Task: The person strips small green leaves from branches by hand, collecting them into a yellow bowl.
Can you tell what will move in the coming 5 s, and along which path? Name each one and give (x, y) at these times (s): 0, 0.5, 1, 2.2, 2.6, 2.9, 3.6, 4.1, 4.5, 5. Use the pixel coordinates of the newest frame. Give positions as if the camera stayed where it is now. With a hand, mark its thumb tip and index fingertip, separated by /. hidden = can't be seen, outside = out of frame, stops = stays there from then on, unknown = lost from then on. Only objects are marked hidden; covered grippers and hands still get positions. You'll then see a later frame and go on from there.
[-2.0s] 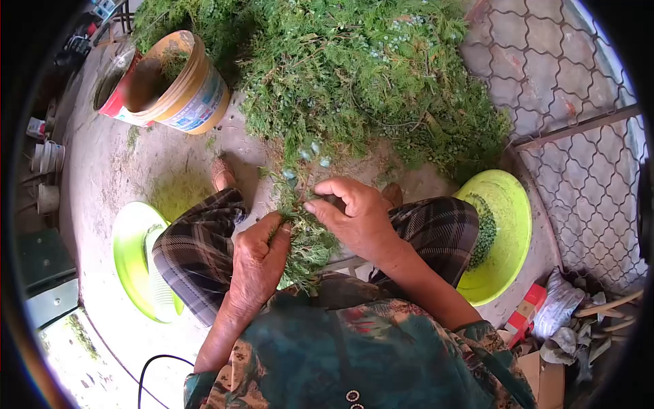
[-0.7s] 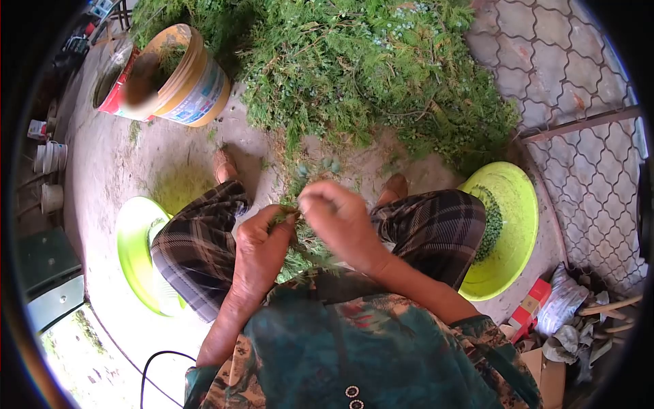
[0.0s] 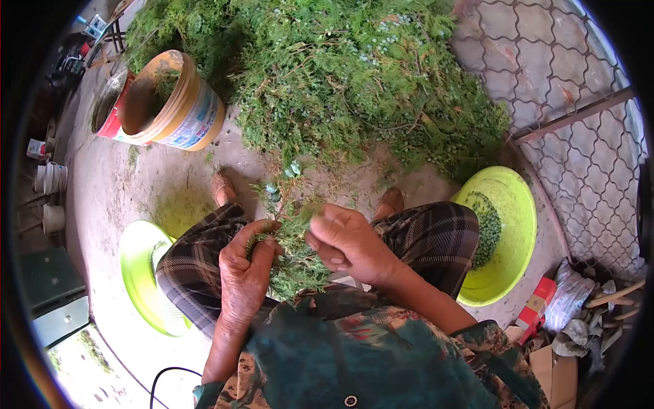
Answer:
forked cypress sprig with cones: (284, 213) (283, 210) (295, 218) (281, 198) (275, 199) (277, 197) (277, 192) (280, 195) (274, 194) (292, 212)
left hand: (269, 238)/(275, 225) (278, 230)/(281, 228) (281, 234)/(281, 214) (267, 209)/(269, 197) (271, 207)/(273, 205) (272, 203)/(275, 204) (278, 199)/(279, 196) (282, 196)/(284, 194) (273, 196)/(279, 190) (282, 209)/(288, 214)
right hand: (318, 220)/(306, 225) (319, 200)/(295, 214) (286, 237)/(291, 200) (309, 215)/(304, 200) (300, 221)/(296, 213) (300, 218)/(292, 194) (294, 219)/(287, 230) (307, 217)/(306, 231) (328, 192)/(315, 195) (307, 220)/(296, 190)

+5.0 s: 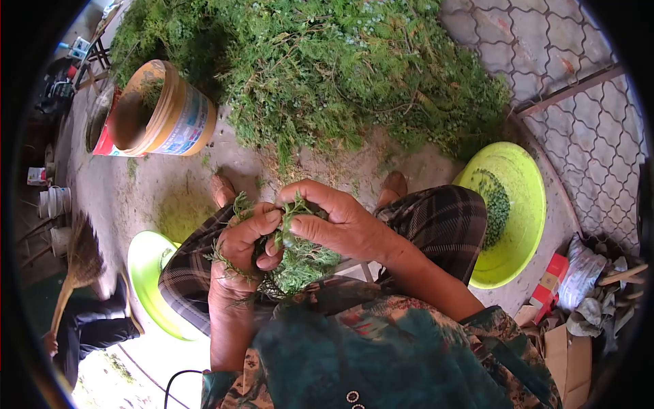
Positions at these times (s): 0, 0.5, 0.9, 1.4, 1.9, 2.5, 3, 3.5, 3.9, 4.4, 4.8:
handful of small green cones: hidden hidden hidden (437, 142) (448, 131) (473, 137) hidden hidden hidden hidden hidden
tiny cypress twig with cone cluster: hidden hidden hidden hidden hidden hidden (300, 137) (330, 124) (365, 119) (388, 124) (378, 111)
left hand: (267, 212)/(275, 216) (265, 202)/(272, 211) (273, 210)/(280, 218) (282, 201)/(282, 201) (293, 205)/(295, 205) (317, 146)/(310, 140) (309, 136)/(299, 131) (330, 126)/(336, 116) (365, 121)/(372, 112) (382, 139)/(386, 103) (367, 123)/(364, 107)
right hand: (294, 221)/(279, 191) (290, 214)/(282, 199) (295, 220)/(293, 225) (446, 116)/(427, 116) (458, 109)/(441, 107) (482, 125)/(462, 118) (486, 130)/(466, 138) (528, 176)/(537, 172) (433, 127)/(438, 116) (402, 135)/(392, 115) (383, 129)/(379, 104)

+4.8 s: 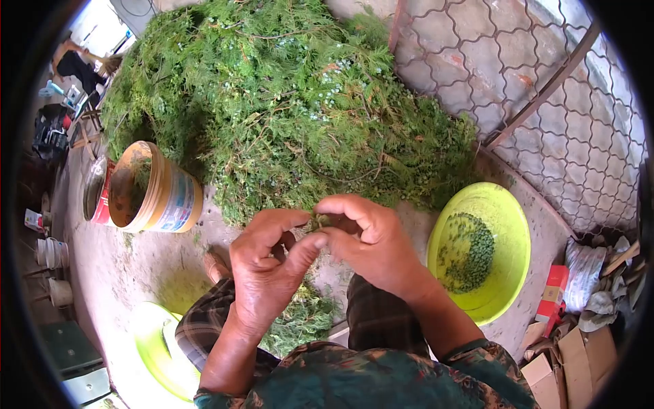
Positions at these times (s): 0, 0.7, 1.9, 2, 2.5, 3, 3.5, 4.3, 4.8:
handful of small green cones: hidden hidden (367, 222) (401, 210) (371, 221) (356, 226) (347, 230) (338, 236) (344, 240)
tiny cypress twig with cone cluster: (317, 220) (278, 241) hidden hidden hidden hidden hidden hidden hidden
left hand: (309, 233)/(304, 220) (269, 228)/(275, 236) (270, 257)/(271, 256) (285, 284)/(287, 284) (314, 269)/(316, 263) (284, 228)/(281, 224) (288, 228)/(285, 228) (332, 232)/(331, 231) (294, 212)/(290, 213)
right hand: (322, 235)/(319, 212) (290, 231)/(285, 238) (374, 196)/(365, 210) (414, 186)/(401, 198) (353, 234)/(357, 238) (352, 246)/(353, 243) (343, 220)/(343, 225) (340, 222)/(331, 229) (340, 227)/(333, 233)

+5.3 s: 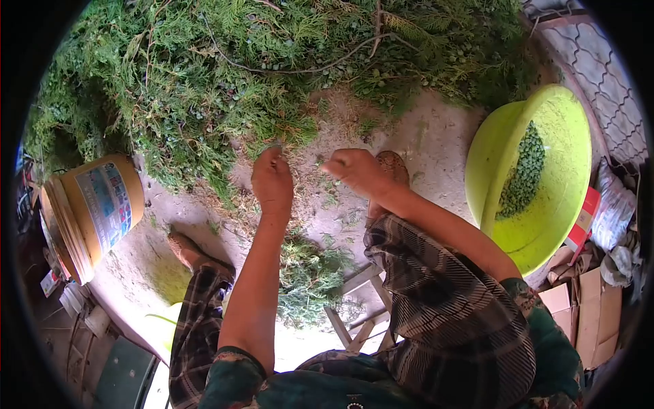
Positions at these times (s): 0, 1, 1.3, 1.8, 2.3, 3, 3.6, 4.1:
handful of small green cones: (348, 176) (374, 157) (359, 165) (361, 177) (360, 177) (358, 180) (358, 181) hidden
long feathery cypress branch: hidden hidden hidden hidden hidden (228, 176) (238, 184) (207, 165)
left hand: (279, 158)/(278, 149) (338, 182)/(337, 175) (360, 179)/(355, 162) (273, 162)/(269, 158) (264, 184)/(267, 183) (243, 195)/(243, 191) (244, 207)/(241, 202) (199, 135)/(196, 130)
right hand: (325, 166)/(333, 167) (368, 134)/(366, 147) (359, 143)/(349, 156) (352, 157)/(348, 171) (351, 158)/(349, 171) (349, 160)/(347, 172) (348, 159)/(349, 177) (542, 145)/(548, 141)

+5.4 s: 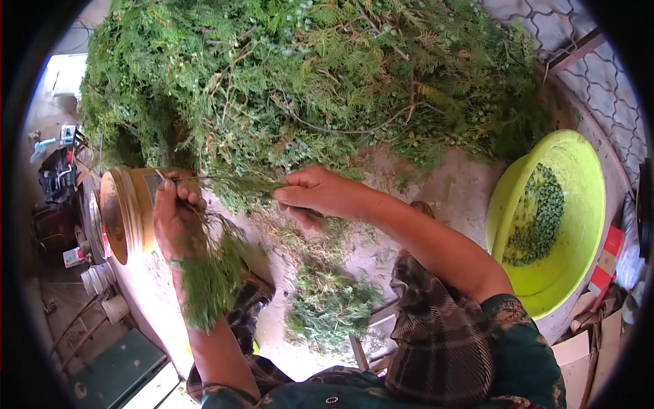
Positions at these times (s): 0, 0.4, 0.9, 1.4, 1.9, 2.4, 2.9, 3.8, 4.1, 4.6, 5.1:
long feathery cypress branch: (215, 225) (231, 219) (242, 220) hidden hidden hidden hidden hidden hidden hidden hidden
left hand: (164, 183)/(174, 174) (186, 189)/(192, 181) (205, 196)/(209, 189) (295, 275)/(299, 273) (285, 203)/(278, 198) (329, 233)/(330, 229) (295, 200)/(290, 204) (382, 253)/(383, 252) (393, 253)/(391, 250) (349, 227)/(351, 225) (339, 239)/(338, 232)
right hand: (278, 198)/(288, 209) (308, 187)/(308, 202) (328, 200)/(332, 196) (372, 216)/(369, 223) (359, 222)/(358, 228) (339, 212)/(335, 224) (360, 194)/(355, 208) (385, 195)/(385, 210) (385, 201)/(384, 214) (367, 216)/(364, 224) (361, 230)/(367, 244)

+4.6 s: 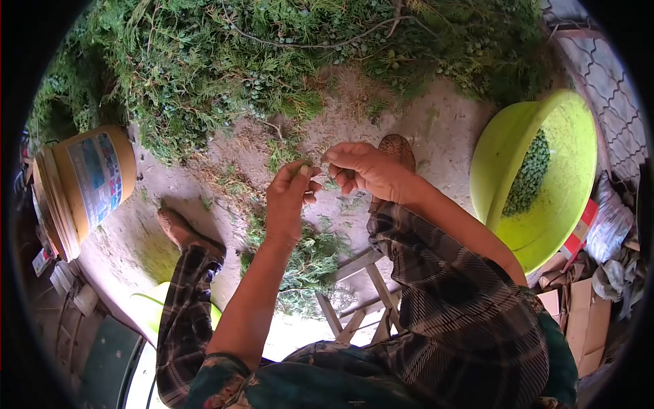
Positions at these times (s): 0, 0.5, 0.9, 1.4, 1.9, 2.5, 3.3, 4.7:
fan-shaped cypress sprig: hidden hidden hidden (285, 109) (291, 108) (277, 108) (268, 91) (279, 81)
left hand: (308, 169)/(311, 164) (296, 183)/(294, 175) (284, 144)/(278, 141) (298, 167)/(298, 164) (291, 117)/(288, 125) (269, 119)/(271, 125) (267, 150)/(275, 152) (263, 138)/(274, 150)
right hand: (333, 152)/(328, 163) (326, 172)/(333, 190) (330, 155)/(337, 174) (321, 152)/(324, 164) (305, 143)/(312, 136) (300, 142)/(300, 143) (265, 141)/(278, 154) (294, 107)/(293, 114)

